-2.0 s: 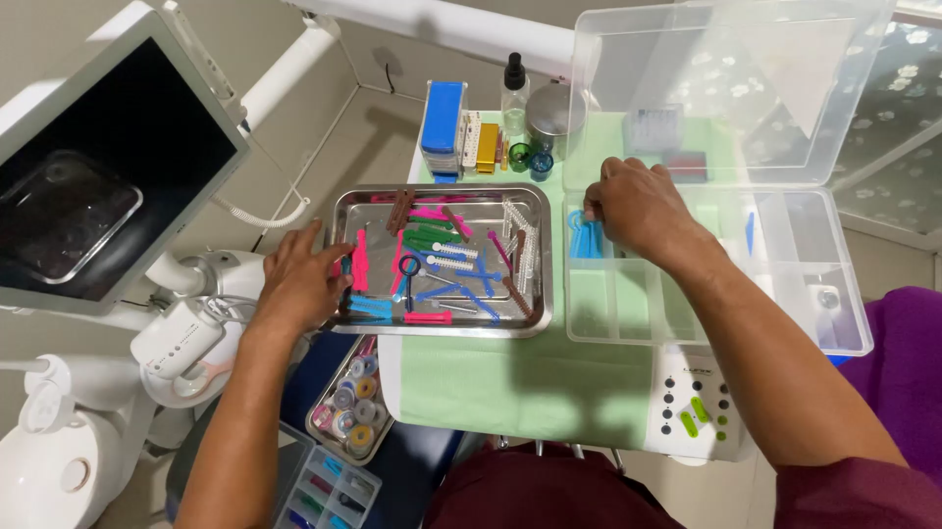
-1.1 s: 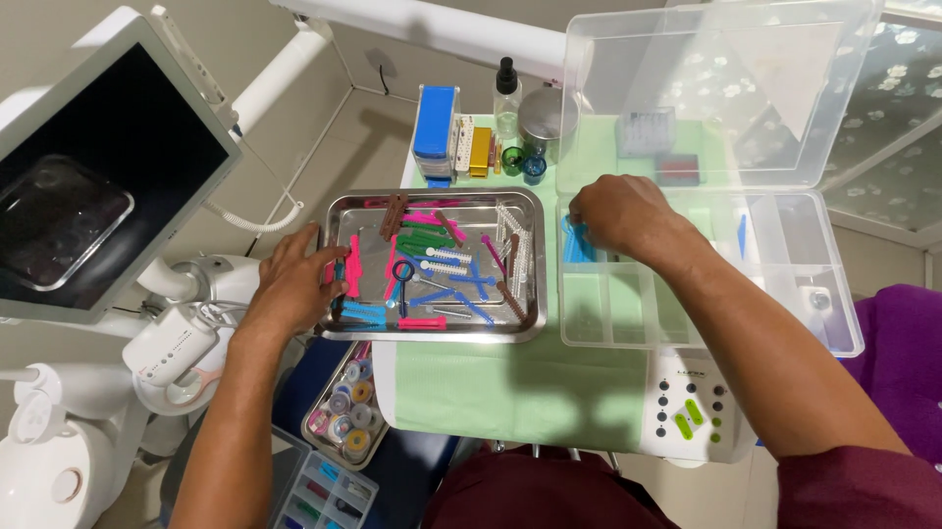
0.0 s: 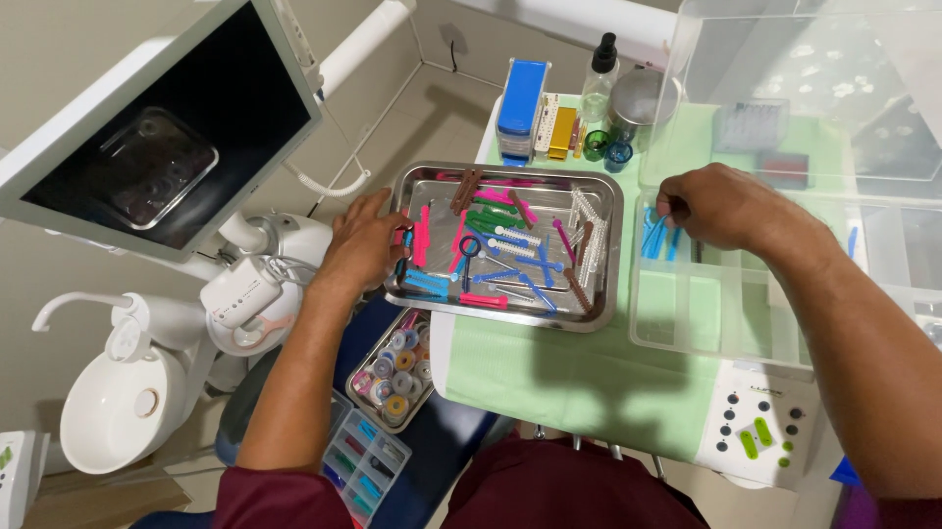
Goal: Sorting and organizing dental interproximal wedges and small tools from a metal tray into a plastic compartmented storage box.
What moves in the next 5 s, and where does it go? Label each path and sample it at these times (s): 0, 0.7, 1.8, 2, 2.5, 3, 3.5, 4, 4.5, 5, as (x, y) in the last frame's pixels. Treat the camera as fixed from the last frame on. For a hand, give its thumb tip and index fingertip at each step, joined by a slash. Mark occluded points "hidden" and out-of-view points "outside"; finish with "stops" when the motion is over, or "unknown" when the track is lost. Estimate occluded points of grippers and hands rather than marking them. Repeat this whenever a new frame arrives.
bunch of light blue ligature sticks: (665, 238) (689, 206) (665, 309) (667, 319) (659, 320) stops
light blue ligature stick: (408, 241) (408, 241) (469, 248) (477, 248) (548, 274) (652, 314) (648, 318) stops
light blue ligature stick: hidden (656, 244) (656, 244) (656, 244) (656, 244) (656, 244) (695, 227) (641, 281) (662, 262) (660, 302)
left hand: (403, 257)/(409, 224) (402, 233)/(394, 226) (470, 224)/(461, 218) (477, 223)/(469, 215) (555, 247)/(561, 238) (636, 318)/(642, 315) (636, 331)/(627, 329) (621, 256)/(626, 248) (639, 251)/(632, 231) (553, 225)/(548, 203)
right hand: (682, 218)/(668, 216) (717, 187)/(714, 186) (682, 288)/(683, 297) (681, 286)/(688, 295) (686, 225)/(684, 229) (666, 237)/(668, 231) (722, 210)/(718, 211) (673, 282)/(678, 292) (668, 272)/(646, 240) (662, 285)/(651, 281)

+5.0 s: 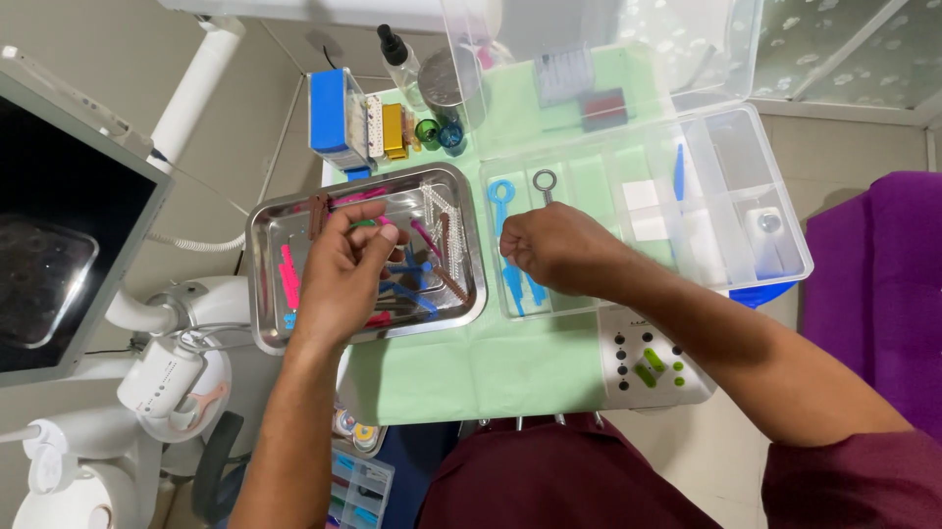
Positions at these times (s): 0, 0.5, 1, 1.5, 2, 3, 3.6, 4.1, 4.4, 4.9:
cluster of light blue ligature sticks: (291, 319) (291, 319) (291, 319) (291, 319) (305, 324) (309, 327) (452, 254) (501, 258) (516, 289) (521, 292)
left hand: (393, 233)/(387, 211) (374, 240)/(369, 219) (335, 255)/(329, 235) (245, 279)/(240, 274) (310, 331)/(308, 316) (309, 336)/(309, 322) (461, 274)/(441, 235) (467, 259)/(445, 219) (380, 251)/(363, 227) (280, 278)/(274, 267)
right hand: (520, 255)/(512, 253) (516, 255)/(510, 257) (543, 270)/(513, 287) (538, 275)/(523, 290) (550, 239)/(520, 242) (575, 211)/(544, 212) (481, 237)/(483, 231) (501, 229)/(509, 230) (519, 265)/(526, 270) (532, 238)/(536, 234)

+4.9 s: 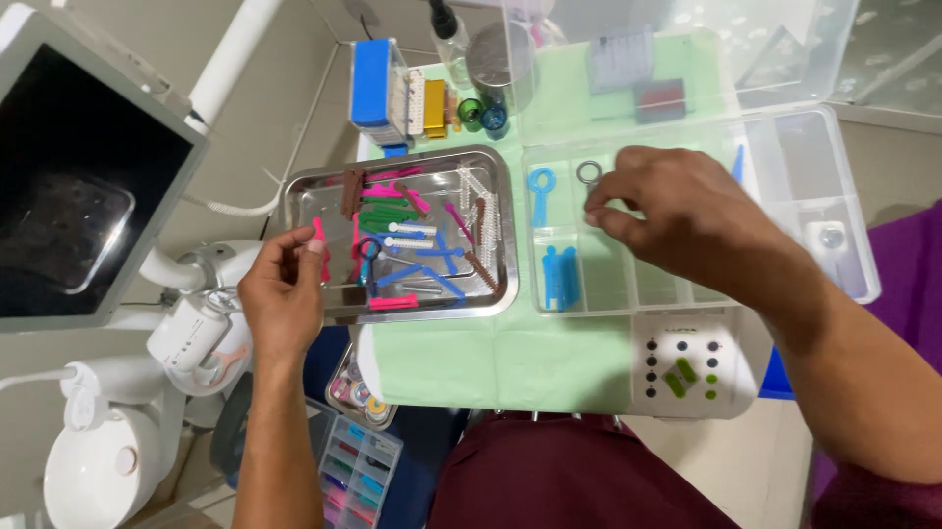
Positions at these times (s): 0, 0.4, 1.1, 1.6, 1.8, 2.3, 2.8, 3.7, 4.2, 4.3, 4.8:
light blue ring-ended stick: (365, 267) (365, 267) (365, 267) (365, 267) (365, 268) (364, 269) (394, 243) (556, 183) (537, 194) stops
pink ligature stick: (356, 240) (356, 240) (372, 259) (361, 257) (356, 249) hidden hidden (330, 257) stops
left hand: (321, 242)/(315, 231) (368, 280)/(356, 274) (374, 281)/(355, 277) (368, 273)/(358, 269) (364, 271)/(358, 258) (360, 273)/(349, 255) (363, 238)/(366, 201) (545, 207)/(549, 187) (322, 259)/(305, 248) (300, 277)/(286, 267) (284, 285)/(275, 279)
right hand: (592, 221)/(595, 217) (585, 242)/(593, 239) (598, 237)/(605, 233) (610, 241)/(618, 234) (605, 243)/(614, 240) (602, 246)/(609, 242) (619, 237)/(624, 234) (649, 227)/(654, 226) (551, 273)/(561, 261) (552, 273)/(559, 259) (569, 234)/(573, 243)

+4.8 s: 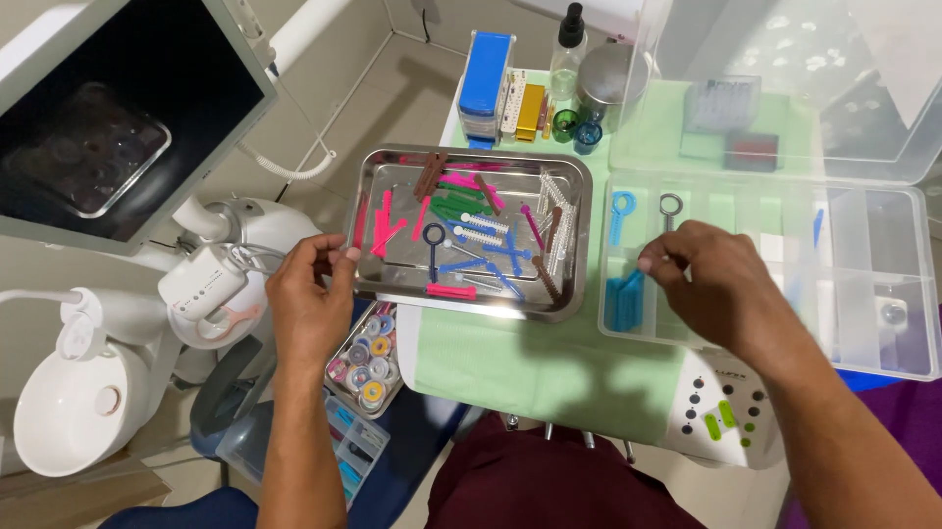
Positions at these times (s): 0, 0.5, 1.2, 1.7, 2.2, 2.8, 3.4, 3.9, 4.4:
light blue ligature stick: (630, 282) (531, 253) (584, 238) (644, 222) (635, 219) stops
bunch of pink ligature sticks: (383, 223) (383, 223) (383, 223) (383, 223) (383, 223) (391, 215) (408, 216) (416, 220) (419, 223)
left hand: (350, 250)/(340, 241) (502, 263)/(500, 249) (566, 263)/(562, 259) (498, 228)/(497, 209) (376, 223)/(373, 210) (392, 236)/(384, 225) (396, 236)/(391, 212) (404, 232)/(389, 204) (413, 227)/(404, 203)
right hand: (648, 258)/(646, 267) (555, 225)/(558, 233) (602, 232)/(602, 228) (650, 200)/(652, 199) (652, 198)/(656, 211) (631, 229)/(630, 228) (647, 217)/(647, 219) (644, 228)/(643, 202) (653, 203)/(653, 199)

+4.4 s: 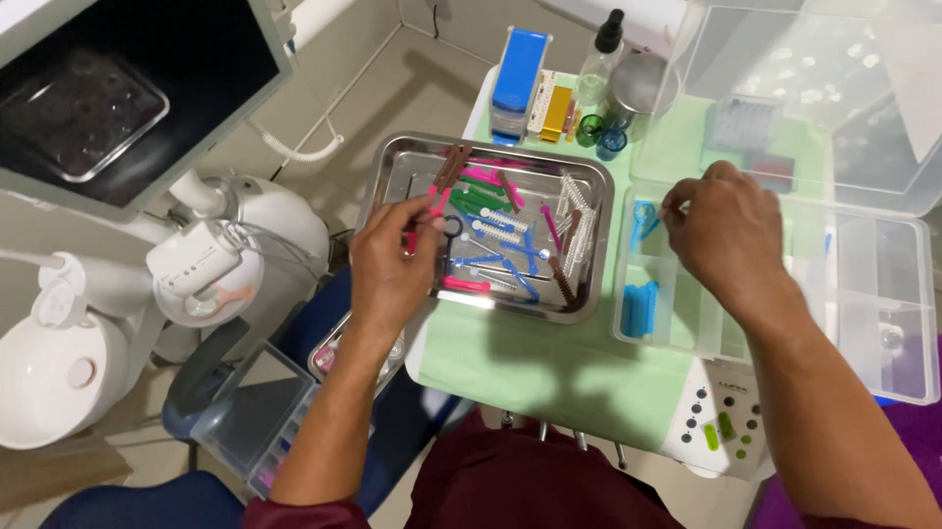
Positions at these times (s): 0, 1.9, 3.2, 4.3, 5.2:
bunch of pink ligature sticks: (427, 220) (551, 214) (426, 220) (530, 214) (558, 243)
left hand: (431, 221)/(424, 197) (353, 296)/(352, 291) (424, 237)/(411, 198) (538, 234)/(543, 215) (593, 249)/(598, 235)
right hand: (667, 218)/(666, 215) (675, 367)/(663, 353) (628, 333)/(632, 310) (604, 240)/(607, 226) (727, 219)/(718, 217)

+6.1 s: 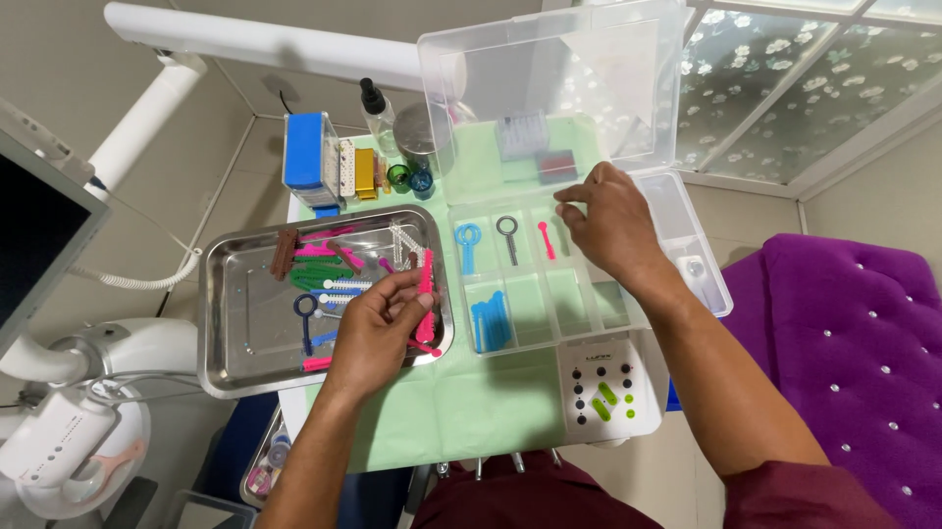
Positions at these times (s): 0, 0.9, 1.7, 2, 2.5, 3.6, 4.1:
bunch of pink ligature sticks: (425, 295) (490, 313) (425, 317) (431, 325) (452, 299) (484, 261) (482, 261)
pink ligature stick: hidden (509, 292) (573, 213) (561, 221) (564, 242) (556, 240) (556, 240)
pink ligature stick: hidden hidden hidden hidden (459, 306) (569, 209) (556, 240)
left hand: (429, 301)/(427, 277) (492, 306)/(490, 276) (421, 306)/(419, 287) (422, 314)/(420, 297) (434, 289)/(433, 278) (459, 261)/(459, 251) (458, 270)/(451, 257)
right hand: (560, 210)/(560, 204) (529, 302)/(527, 294) (573, 226)/(564, 202) (575, 207)/(570, 206) (565, 218)/(553, 225) (585, 189)/(576, 189) (559, 204)/(555, 209)

